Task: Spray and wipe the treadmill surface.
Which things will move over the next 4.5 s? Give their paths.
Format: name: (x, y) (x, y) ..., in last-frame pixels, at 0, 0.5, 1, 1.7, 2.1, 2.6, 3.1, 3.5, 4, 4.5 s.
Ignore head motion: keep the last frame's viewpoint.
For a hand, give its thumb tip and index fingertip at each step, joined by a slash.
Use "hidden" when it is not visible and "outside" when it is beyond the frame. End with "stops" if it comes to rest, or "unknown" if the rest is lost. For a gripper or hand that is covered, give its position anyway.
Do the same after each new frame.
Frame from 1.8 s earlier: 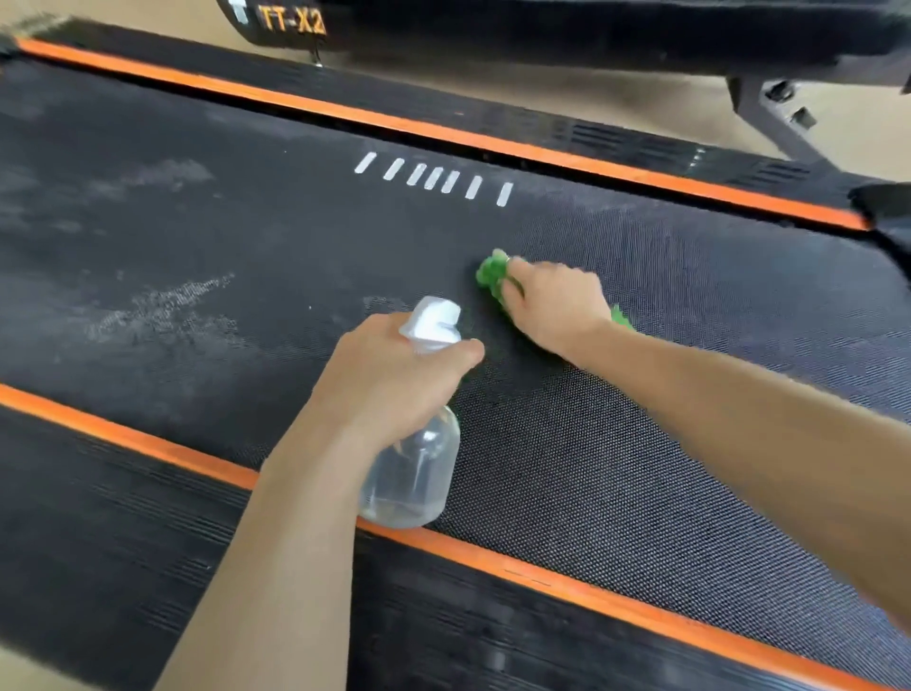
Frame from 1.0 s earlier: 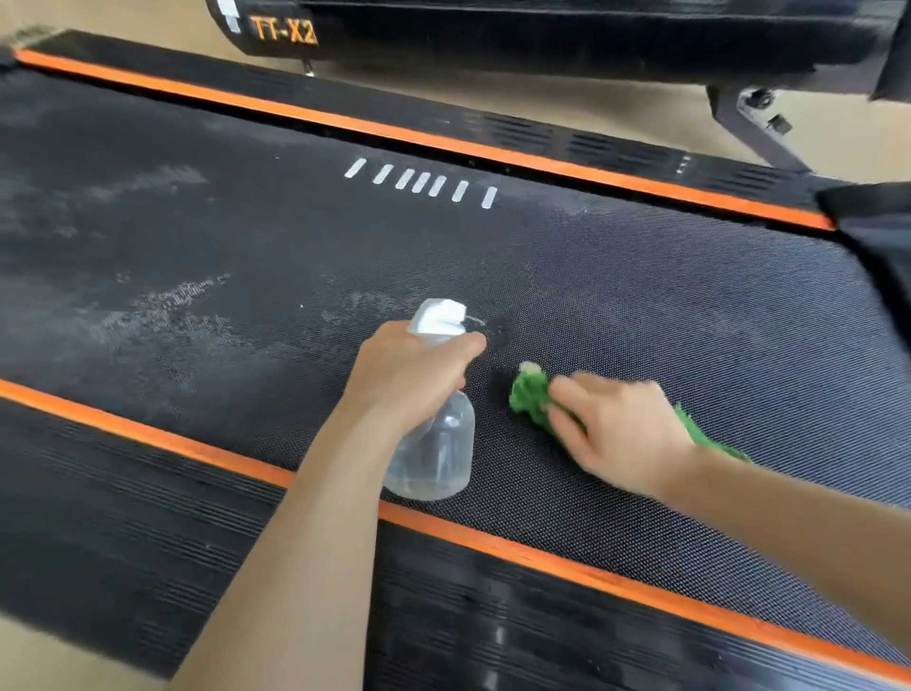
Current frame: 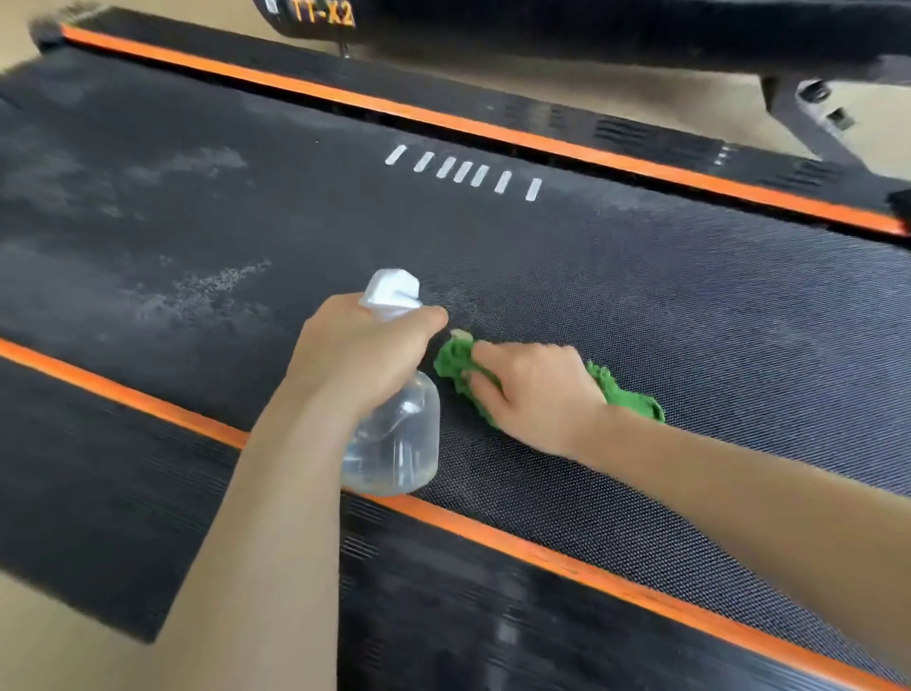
clear spray bottle with white trigger: (393, 398) (377, 405) (342, 398) (270, 415) (274, 403) (345, 407) (393, 413) (385, 414) (402, 405) (274, 410)
green cleaning cloth: (541, 383) (514, 346) (548, 493) (518, 472) (427, 359) (461, 298) (511, 411) (515, 352) (570, 386) (433, 401)
left hand: (439, 307)/(428, 335) (418, 312)/(411, 341) (379, 306)/(369, 333) (315, 309)/(311, 350) (324, 291)/(318, 331) (396, 305)/(382, 344) (446, 328)/(433, 358) (440, 329)/(428, 359) (443, 318)/(434, 356) (310, 304)/(305, 337)
right hand: (474, 366)/(486, 368) (407, 323)/(421, 329) (470, 482)/(497, 488) (453, 497)/(481, 495) (310, 357)/(312, 360) (434, 286)/(444, 280) (453, 407)/(473, 404) (455, 337)/(468, 341) (536, 370)/(555, 379) (347, 410)/(357, 399)

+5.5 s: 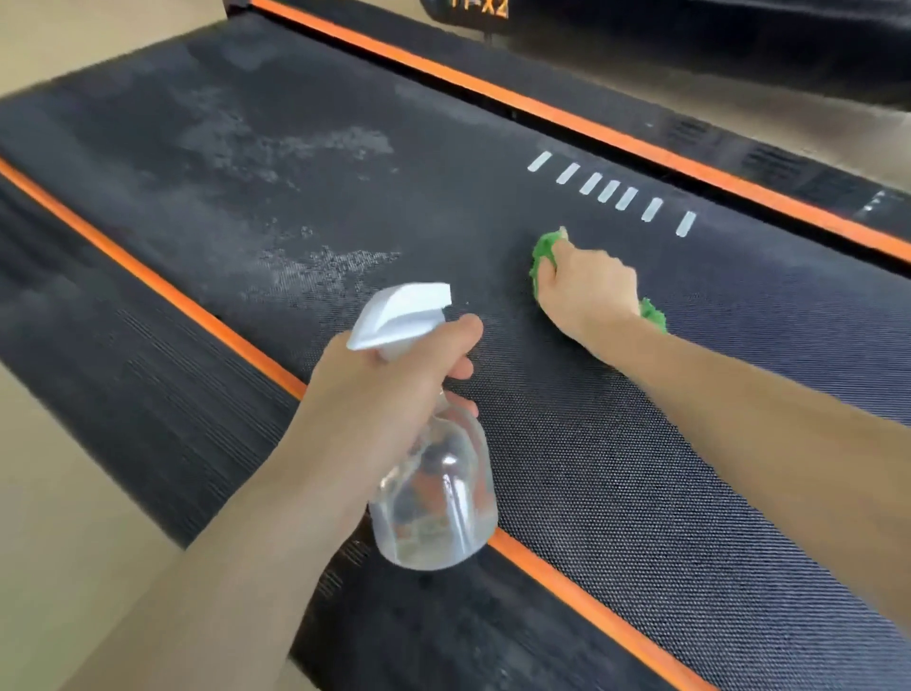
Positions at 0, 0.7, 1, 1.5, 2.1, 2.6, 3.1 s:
clear spray bottle with white trigger: (427, 445) (357, 415) (354, 407) (331, 413) (364, 404) (365, 410) (367, 412)
green cleaning cloth: (587, 285) (501, 356) (540, 242) (479, 387) (467, 362) (469, 350) (499, 365)
left hand: (506, 315)/(488, 344) (429, 305)/(415, 329) (411, 289)/(403, 310) (391, 296)/(379, 331) (431, 292)/(419, 295) (434, 297)/(419, 299) (433, 292)/(420, 291)
right hand: (549, 260)/(558, 243) (410, 347)/(426, 340) (536, 156)/(556, 154) (427, 364)/(485, 323) (426, 404)/(434, 367) (448, 380)/(445, 351) (494, 360)/(512, 367)

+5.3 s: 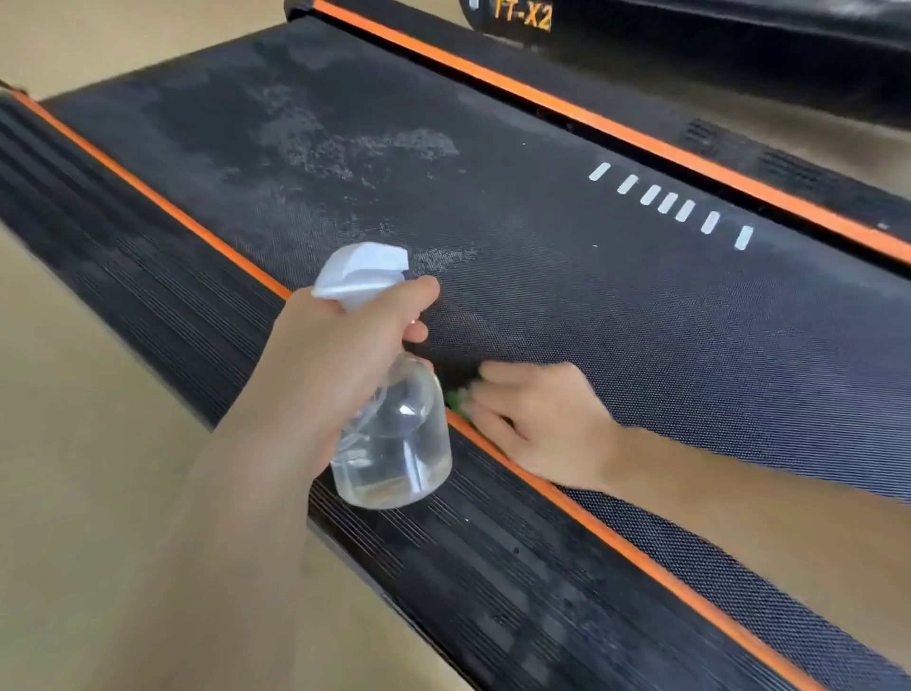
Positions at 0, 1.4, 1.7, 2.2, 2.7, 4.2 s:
clear spray bottle with white trigger: (384, 393) (423, 417) (372, 404) (325, 429) (302, 400) (329, 295)
green cleaning cloth: (484, 412) (507, 318) (469, 399) (444, 301) (451, 379) (427, 238)
left hand: (460, 278)/(438, 309) (483, 315)/(463, 343) (425, 293)/(407, 316) (392, 310)/(390, 335) (357, 284)/(340, 281) (381, 218)/(373, 242)
right hand: (473, 394)/(489, 418) (493, 266)/(501, 290) (464, 376)/(487, 397) (432, 252)/(443, 279) (418, 330)/(442, 350) (419, 193)/(425, 217)

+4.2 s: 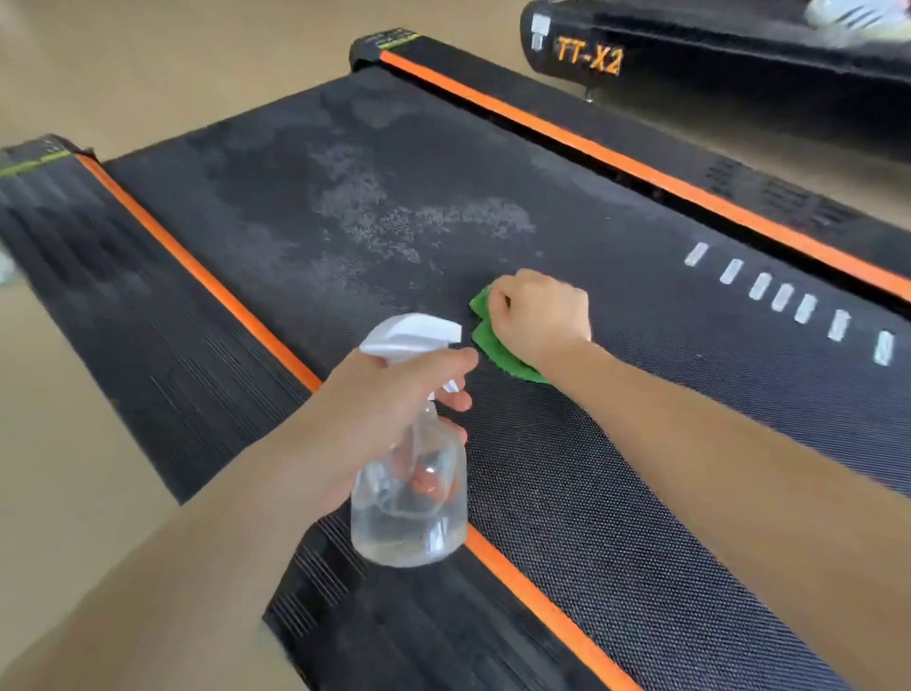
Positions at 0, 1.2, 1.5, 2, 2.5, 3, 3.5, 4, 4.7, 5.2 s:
clear spray bottle with white trigger: (410, 453) (406, 467) (386, 441) (328, 432) (281, 422) (269, 431) (234, 431) (306, 454) (216, 433) (227, 424)
green cleaning cloth: (507, 339) (529, 341) (482, 498) (468, 330) (435, 438) (447, 475) (355, 364) (502, 525) (383, 400) (331, 361)
left hand: (476, 357)/(464, 384) (475, 367)/(458, 387) (437, 338)/(426, 372) (375, 326)/(366, 359) (324, 304)/(316, 334) (319, 319)/(309, 348) (291, 331)/(306, 355) (375, 357)/(365, 391) (274, 323)/(283, 353) (245, 357)/(273, 363)
right hand: (501, 290)/(505, 315) (533, 288)/(539, 315) (478, 476)/(501, 504) (463, 280)/(471, 308) (405, 394)/(430, 413) (427, 445)/(457, 473) (317, 314)/(333, 329) (487, 496)/(519, 524) (379, 360)/(400, 384) (276, 315)/(285, 320)

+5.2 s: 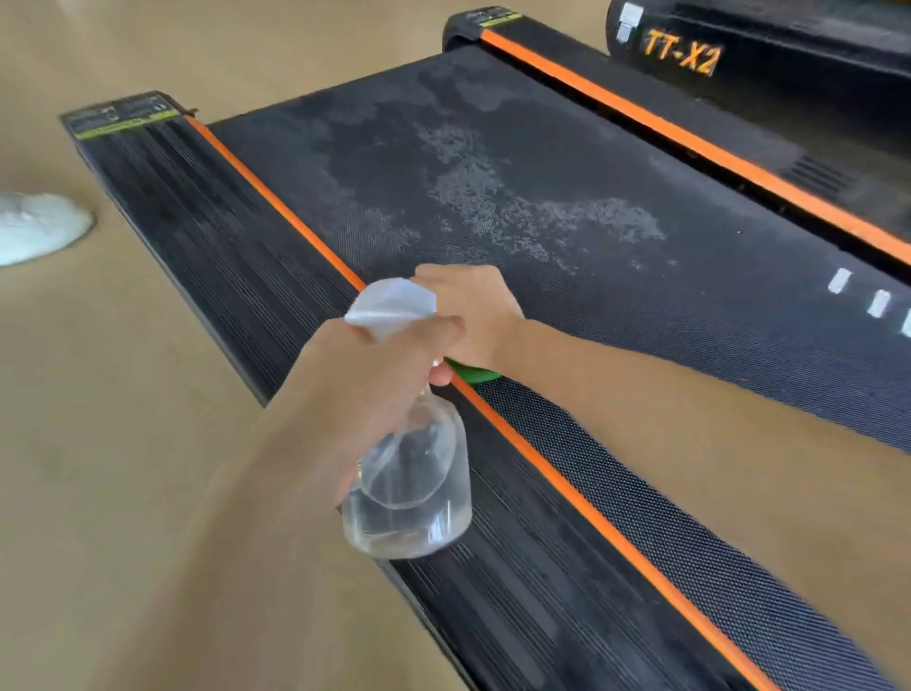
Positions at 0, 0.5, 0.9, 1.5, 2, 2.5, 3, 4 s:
clear spray bottle with white trigger: (404, 432) (404, 420) (364, 426) (370, 429) (438, 407) (420, 322) (395, 280) (274, 274)
green cleaning cloth: (468, 363) (580, 468) (459, 364) (419, 322) (620, 504) (530, 387) (484, 351) (414, 306)
left hand: (439, 362)/(441, 367) (463, 307)/(451, 344) (425, 316)/(407, 343) (445, 322)/(427, 360) (510, 311)/(495, 333) (482, 248)/(472, 270) (453, 209)/(435, 237) (319, 181)/(318, 220)
right hand: (414, 310)/(424, 316) (518, 402)/(546, 424) (444, 333)/(471, 362) (389, 272)/(406, 293) (597, 451)/(624, 484) (522, 342)/(544, 368) (473, 304)/(492, 329) (388, 260)/(410, 281)

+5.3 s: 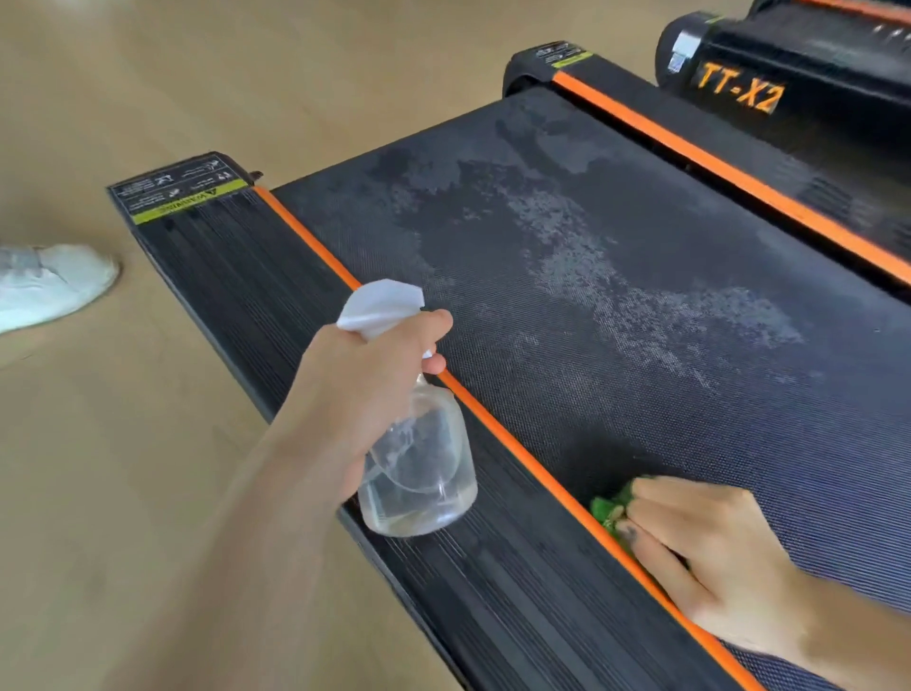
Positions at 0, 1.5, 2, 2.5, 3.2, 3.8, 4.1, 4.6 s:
clear spray bottle with white trigger: (408, 422) (539, 478) (542, 475) (619, 413) (584, 415) (625, 422) (631, 456) (700, 427)
green cleaning cloth: (631, 524) (637, 523) (586, 363) (705, 473) (691, 515) (719, 547) (652, 342) (770, 557)
left hand: (452, 312)/(442, 350) (626, 373)/(610, 385) (620, 371)/(599, 405) (685, 344)/(662, 364) (632, 331)/(620, 352) (691, 330)/(663, 351) (693, 358)/(672, 383) (754, 340)/(739, 358)
right hand: (623, 503)/(655, 539) (627, 504)/(655, 535) (583, 321)/(597, 345) (690, 412)/(711, 443) (660, 459)/(684, 485) (709, 493)/(735, 532) (649, 293)/(661, 320) (736, 482)/(753, 513)

